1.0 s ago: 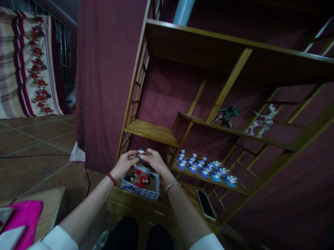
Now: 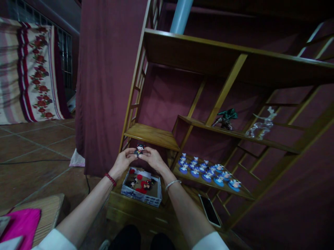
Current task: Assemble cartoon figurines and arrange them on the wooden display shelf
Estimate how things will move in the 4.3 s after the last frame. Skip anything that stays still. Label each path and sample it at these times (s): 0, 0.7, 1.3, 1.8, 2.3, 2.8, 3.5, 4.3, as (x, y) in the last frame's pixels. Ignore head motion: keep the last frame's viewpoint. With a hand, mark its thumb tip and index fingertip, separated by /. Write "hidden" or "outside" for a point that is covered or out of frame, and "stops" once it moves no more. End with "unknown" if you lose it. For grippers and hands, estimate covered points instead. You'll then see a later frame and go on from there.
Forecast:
black-haired figurine with dark base: (139, 151) (139, 146) (139, 141) (139, 136) (143, 132) (145, 128) stops
left hand: (138, 156)/(136, 150) (137, 152)/(136, 146) (138, 147)/(136, 142) (138, 143)/(135, 139) (141, 137)/(138, 134) (139, 133)/(142, 131) (140, 132)/(143, 129) (143, 132)/(143, 132)
right hand: (139, 156)/(139, 151) (139, 149)/(138, 146) (138, 147)/(137, 141) (138, 144)/(138, 138) (141, 139)/(141, 133) (144, 135)/(144, 129) (145, 133)/(144, 128) (143, 131)/(144, 127)

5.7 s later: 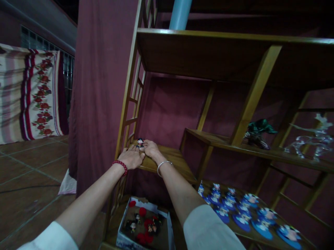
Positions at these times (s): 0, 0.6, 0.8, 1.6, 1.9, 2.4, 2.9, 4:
left hand: (145, 154)/(140, 151) (145, 153)/(140, 152) (145, 153)/(140, 152) (137, 153)/(138, 152) (138, 157)/(141, 156) (141, 169)/(145, 167) (141, 182)/(145, 179) (144, 234)/(147, 230)
right hand: (140, 150)/(140, 145) (140, 150)/(139, 145) (139, 150)/(139, 145) (142, 152)/(144, 147) (143, 155)/(143, 153) (146, 163)/(142, 161) (147, 177)/(141, 175) (149, 228)/(143, 225)

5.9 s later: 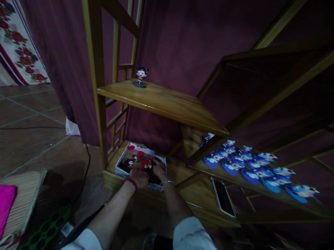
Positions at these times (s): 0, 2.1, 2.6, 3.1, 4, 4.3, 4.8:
left hand: (150, 176)/(147, 179) (138, 175)/(139, 174) (140, 164)/(144, 158) (140, 161)/(143, 157) (141, 161)/(145, 158) (143, 162)/(147, 158) (146, 162)/(149, 161)
right hand: (154, 167)/(152, 161) (150, 165)/(152, 161) (146, 163)/(145, 162) (141, 165)/(140, 163) (144, 164)/(144, 162) (146, 164)/(146, 161) (147, 168)/(147, 164)

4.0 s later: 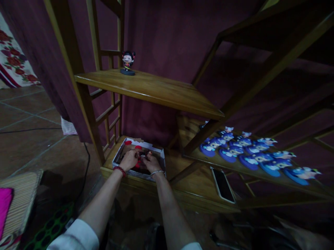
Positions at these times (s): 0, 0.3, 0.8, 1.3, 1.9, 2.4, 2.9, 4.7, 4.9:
small black-haired figurine: (142, 157) (143, 156) (146, 159) (150, 161) (151, 162) (151, 163) (150, 163) (146, 162) (146, 161)
left hand: (138, 155)/(142, 151) (139, 155)/(144, 152) (143, 155)/(146, 154) (141, 162)/(143, 162) (139, 164)/(137, 164) (138, 163)/(137, 163) unknown
right hand: (141, 158)/(141, 156) (143, 158)/(143, 154) (144, 161)/(145, 157) (146, 163)/(146, 158) (147, 165)/(148, 160) (147, 165)/(147, 160) (146, 165)/(147, 159) (142, 164)/(143, 159) (142, 163)/(143, 159)

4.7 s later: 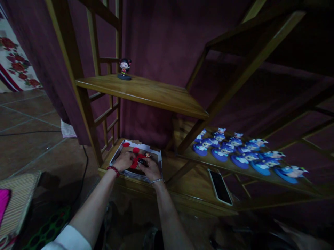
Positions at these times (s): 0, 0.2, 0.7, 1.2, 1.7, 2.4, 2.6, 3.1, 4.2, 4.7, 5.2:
small black-haired figurine: (143, 162) (142, 162) (143, 161) (142, 162) (143, 163) (142, 164) (142, 164) (143, 163) (149, 172) (145, 179) (140, 188)
red round figurine base: hidden hidden (134, 164) (133, 167) (132, 168) (132, 168) (132, 168) (133, 167) (133, 178) (128, 184) (123, 191)
right hand: (138, 165)/(139, 160) (138, 164)/(140, 160) (139, 162)/(140, 159) (137, 162)/(139, 159) (137, 164)/(138, 160) (137, 164)/(138, 160) (138, 164)/(138, 160) (140, 163)/(141, 159) (142, 170)/(145, 168) (139, 178)/(143, 170) (134, 188)/(138, 177)

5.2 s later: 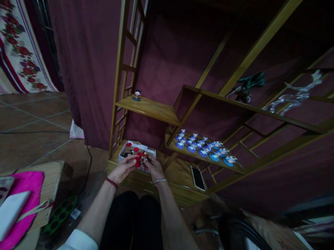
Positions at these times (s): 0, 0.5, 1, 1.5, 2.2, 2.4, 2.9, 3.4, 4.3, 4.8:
small black-haired figurine: (146, 161) (144, 166) (143, 167) (142, 168) (143, 166) (144, 166) (144, 167) (145, 169) stops
red round figurine base: (137, 162) (136, 168) (135, 170) (135, 170) (137, 170) (137, 170) (138, 171) (139, 175) stops
left hand: (137, 161)/(139, 157) (135, 168)/(137, 163) (134, 171)/(136, 165) (134, 173)/(135, 167) (135, 172)/(136, 165) (135, 172)/(137, 165) (137, 173)/(138, 167) (138, 175)/(139, 169) (140, 179)/(141, 172) (139, 179)/(140, 172)
right hand: (144, 159)/(144, 157) (142, 166)/(143, 162) (139, 170)/(142, 163) (139, 169)/(141, 163) (140, 169)/(142, 161) (141, 169)/(142, 162) (141, 170)/(142, 163) (142, 173)/(142, 165) (143, 176)/(144, 167) (143, 176)/(143, 167)

